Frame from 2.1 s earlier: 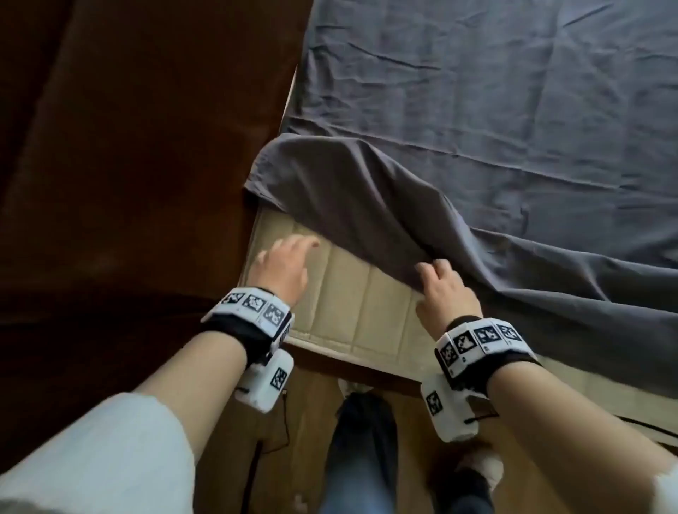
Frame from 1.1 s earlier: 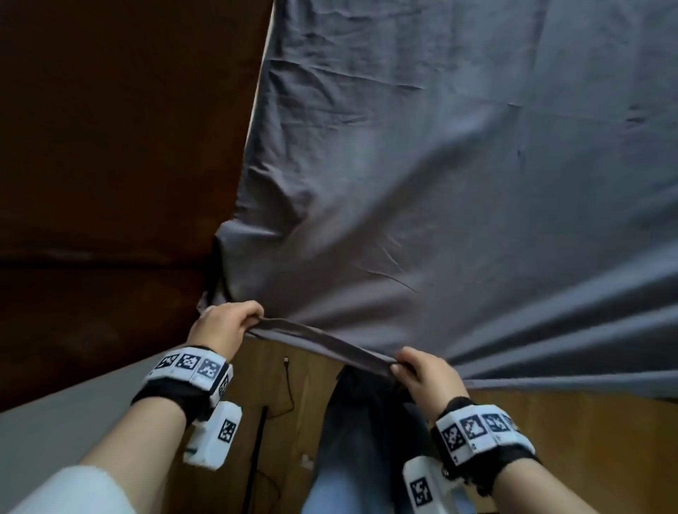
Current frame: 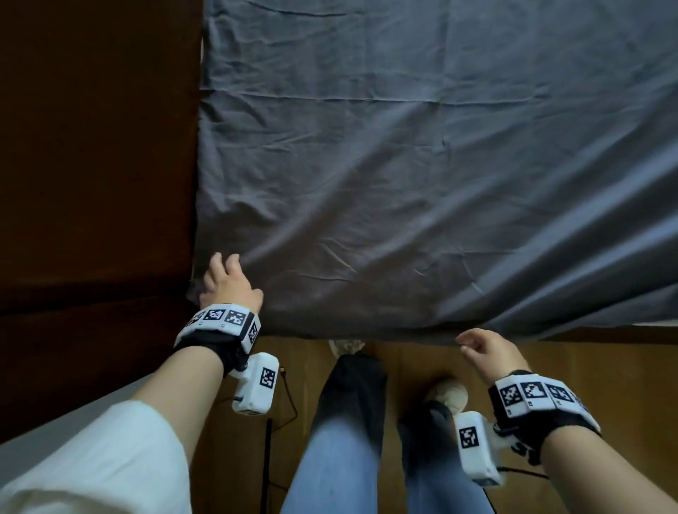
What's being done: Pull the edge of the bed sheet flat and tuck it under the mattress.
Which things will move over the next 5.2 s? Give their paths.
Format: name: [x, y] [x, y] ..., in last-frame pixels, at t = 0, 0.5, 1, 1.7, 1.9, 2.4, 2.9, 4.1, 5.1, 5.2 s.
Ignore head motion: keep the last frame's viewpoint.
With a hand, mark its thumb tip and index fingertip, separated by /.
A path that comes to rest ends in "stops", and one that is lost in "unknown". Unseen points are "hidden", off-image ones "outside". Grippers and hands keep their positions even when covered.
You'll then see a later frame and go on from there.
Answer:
dark gray bed sheet: [424, 164] [552, 191] outside outside outside outside outside outside outside outside
left hand: [253, 292]/[234, 255] [526, 350]/[515, 345] outside outside outside outside outside outside outside outside
right hand: [462, 349]/[455, 344] [583, 394]/[573, 382] outside outside outside outside outside outside outside outside

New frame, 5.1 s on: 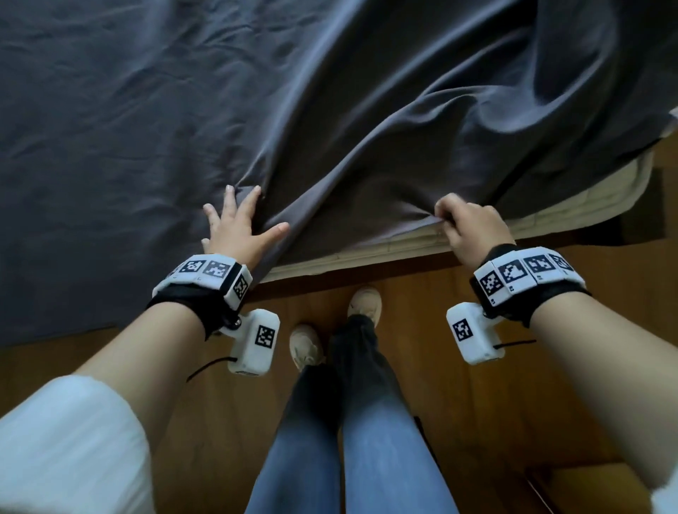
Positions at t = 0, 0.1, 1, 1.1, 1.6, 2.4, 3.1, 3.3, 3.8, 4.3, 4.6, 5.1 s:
dark gray bed sheet: [297, 127] [292, 132] [315, 156] [333, 141] [373, 105] [353, 106] [397, 112] [397, 115] [352, 68] stops
left hand: [287, 225]/[257, 186] [302, 236]/[264, 188] [382, 322]/[396, 312] [407, 289]/[423, 273] [515, 212]/[497, 174] [503, 227]/[495, 177] [535, 217]/[532, 163] [530, 217]/[534, 172] [529, 216]/[531, 179] outside outside outside
right hand: [444, 219]/[436, 213] [445, 215]/[442, 208] [506, 292]/[503, 294] [537, 280]/[528, 281] [659, 178]/[649, 170] [647, 155]/[639, 160] outside outside [629, 217]/[614, 191] outside outside outside

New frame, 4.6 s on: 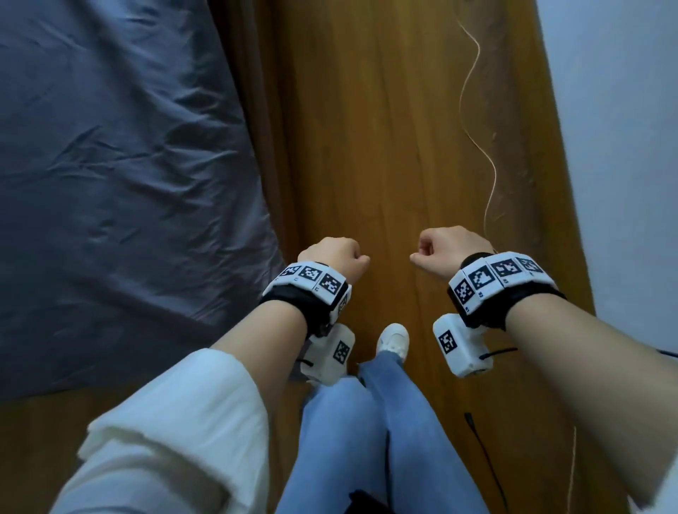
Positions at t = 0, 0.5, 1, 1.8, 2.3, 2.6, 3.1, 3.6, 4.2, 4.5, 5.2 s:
dark gray bed sheet: [122, 196] [122, 196] [120, 180] [99, 191] [99, 187] [99, 187] [99, 184] [132, 173] [139, 178] [137, 174] [111, 178]
left hand: [367, 250]/[356, 263] [181, 163]/[158, 144] [166, 136]/[162, 132] [143, 128]/[151, 132] [165, 120]/[165, 109] [168, 119]/[173, 111] [181, 131]/[182, 119] [190, 130]/[174, 116] [194, 124]/[188, 111] [192, 109]/[190, 106] [164, 93]/[186, 106]
right hand: [411, 252]/[421, 258] [279, 135]/[281, 135] [219, 111]/[237, 93] [190, 106]/[192, 104] [179, 108]/[189, 114] [221, 100]/[219, 100] [223, 114]/[223, 105] [280, 101]/[287, 93] [255, 120]/[280, 109] [241, 114]/[235, 97] [201, 99]/[204, 96]

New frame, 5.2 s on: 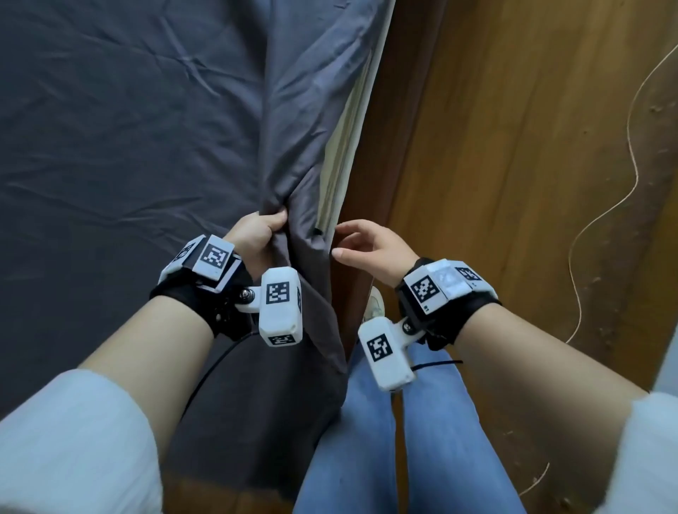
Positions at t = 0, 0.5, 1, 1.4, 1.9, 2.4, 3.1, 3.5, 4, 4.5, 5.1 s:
dark gray bed sheet: [180, 191] [161, 195] [170, 203] [264, 190] [252, 100] outside outside outside outside outside outside
left hand: [287, 207]/[304, 218] [263, 205]/[266, 224] [301, 212]/[302, 217] [328, 229]/[302, 192] [333, 164]/[315, 134] outside outside outside outside outside outside
right hand: [331, 249]/[332, 226] [310, 259]/[323, 227] [339, 229]/[344, 234] [510, 255]/[509, 255] [491, 192]/[492, 188] outside outside outside outside outside outside

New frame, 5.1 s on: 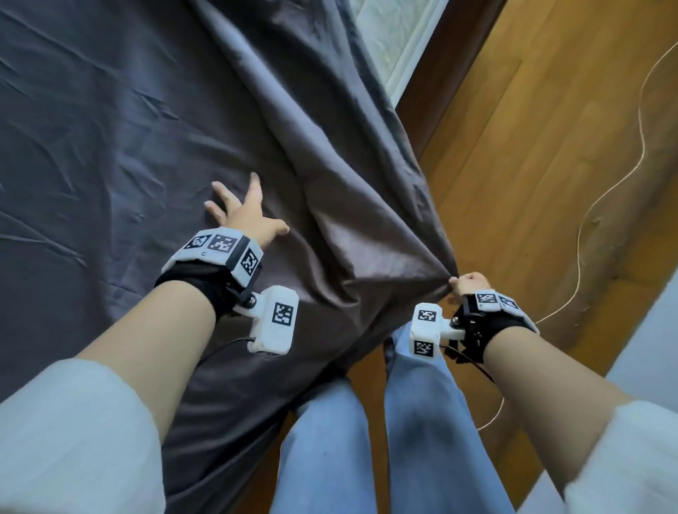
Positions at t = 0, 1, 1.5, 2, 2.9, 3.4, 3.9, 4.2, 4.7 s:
dark gray bed sheet: [207, 185] [267, 105] outside outside outside outside outside outside outside
left hand: [283, 228]/[254, 173] [303, 155]/[293, 143] [345, 52]/[328, 44] [345, 31]/[320, 50] outside outside outside outside outside
right hand: [449, 280]/[453, 286] [507, 153]/[505, 161] outside outside outside outside outside outside outside

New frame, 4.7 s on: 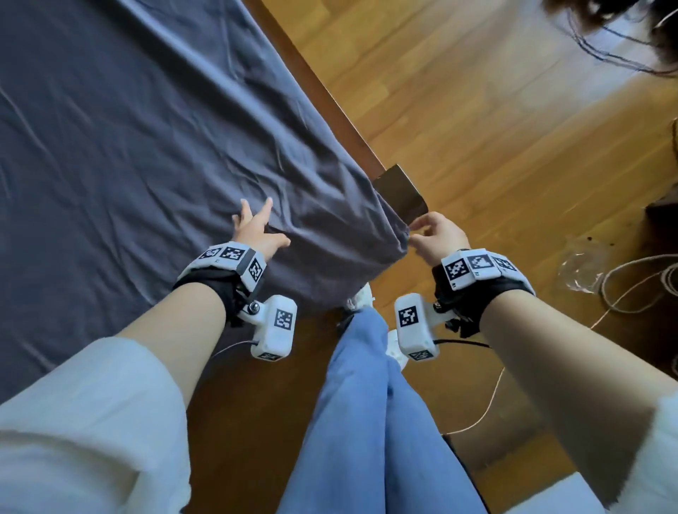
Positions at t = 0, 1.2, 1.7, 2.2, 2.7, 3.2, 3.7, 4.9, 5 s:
dark gray bed sheet: [159, 180] [170, 129] [145, 139] [155, 96] [128, 55] outside outside outside outside
left hand: [285, 241]/[268, 198] [292, 182]/[264, 170] [259, 159]/[244, 159] [285, 106]/[247, 110] [247, 82]/[249, 102] outside outside outside outside
right hand: [411, 237]/[405, 230] [386, 153]/[385, 135] [317, 117]/[334, 114] [369, 51]/[373, 35] outside outside outside outside outside

